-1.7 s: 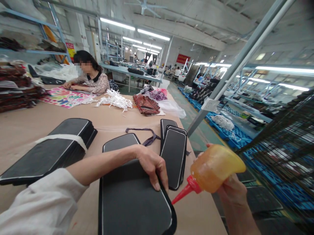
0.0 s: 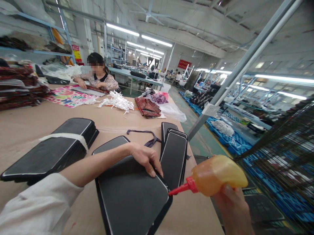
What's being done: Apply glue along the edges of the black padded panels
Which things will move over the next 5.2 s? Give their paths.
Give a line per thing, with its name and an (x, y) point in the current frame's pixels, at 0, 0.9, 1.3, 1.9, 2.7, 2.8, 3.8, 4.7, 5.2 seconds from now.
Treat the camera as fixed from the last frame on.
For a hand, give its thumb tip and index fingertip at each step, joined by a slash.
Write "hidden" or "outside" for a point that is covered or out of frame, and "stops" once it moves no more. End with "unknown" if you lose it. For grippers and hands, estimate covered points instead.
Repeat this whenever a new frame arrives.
black padded panel: (129, 188) (131, 185) (128, 185) (128, 184) (128, 182) (128, 181) (129, 173) (132, 181) (130, 181)
glue bottle with red nozzle: hidden (220, 179) (219, 181) (217, 186) (216, 190) (216, 190) (220, 189) (211, 175) (212, 170)
left hand: (156, 179)/(165, 182) (156, 167)/(162, 166) (155, 166)/(161, 165) (155, 165)/(160, 165) (153, 160)/(158, 160) (153, 159)/(158, 159) (149, 147)/(153, 144) (148, 145)/(146, 148) (148, 145)/(146, 147)

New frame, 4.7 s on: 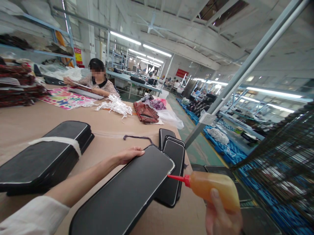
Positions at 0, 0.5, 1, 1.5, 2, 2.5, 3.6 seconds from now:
black padded panel: (128, 193) (126, 193) (126, 195) (130, 194) (136, 191) (142, 186) (140, 178)
glue bottle with red nozzle: (212, 188) (212, 182) (207, 184) (204, 187) (203, 191) (202, 195) (199, 199)
left hand: (147, 153)/(144, 156) (147, 153)/(144, 155) (146, 155)/(144, 158) (147, 154)/(145, 157) (149, 153)/(148, 155) (150, 149)/(148, 151) (143, 144)/(144, 146)
right hand: (213, 190)/(223, 184) (213, 183)/(220, 178) (209, 184)/(214, 178) (207, 188)/(211, 181) (207, 193)/(208, 188) (206, 200)/(209, 189) (203, 203)/(210, 188)

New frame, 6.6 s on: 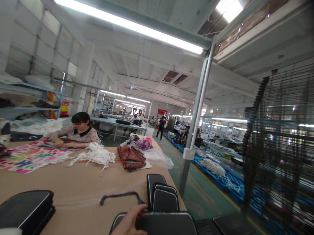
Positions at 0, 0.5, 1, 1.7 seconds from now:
black padded panel: (155, 227) (153, 231) outside outside
left hand: outside/(148, 210) (153, 226)/(159, 208) outside/(148, 215) outside

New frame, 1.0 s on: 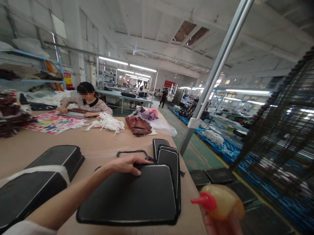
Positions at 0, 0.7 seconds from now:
black padded panel: (130, 195) (118, 216)
left hand: (141, 177)/(152, 165) (132, 192)/(148, 182)

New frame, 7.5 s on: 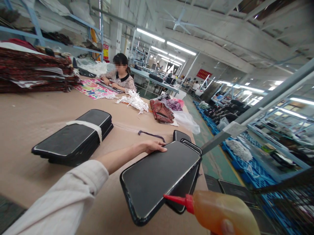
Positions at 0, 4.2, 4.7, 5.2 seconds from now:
black padded panel: (159, 174) (161, 158) (168, 168) (172, 172)
left hand: (168, 152)/(169, 147) (159, 143)/(169, 132) (162, 153)/(179, 144) (174, 156)/(183, 142)

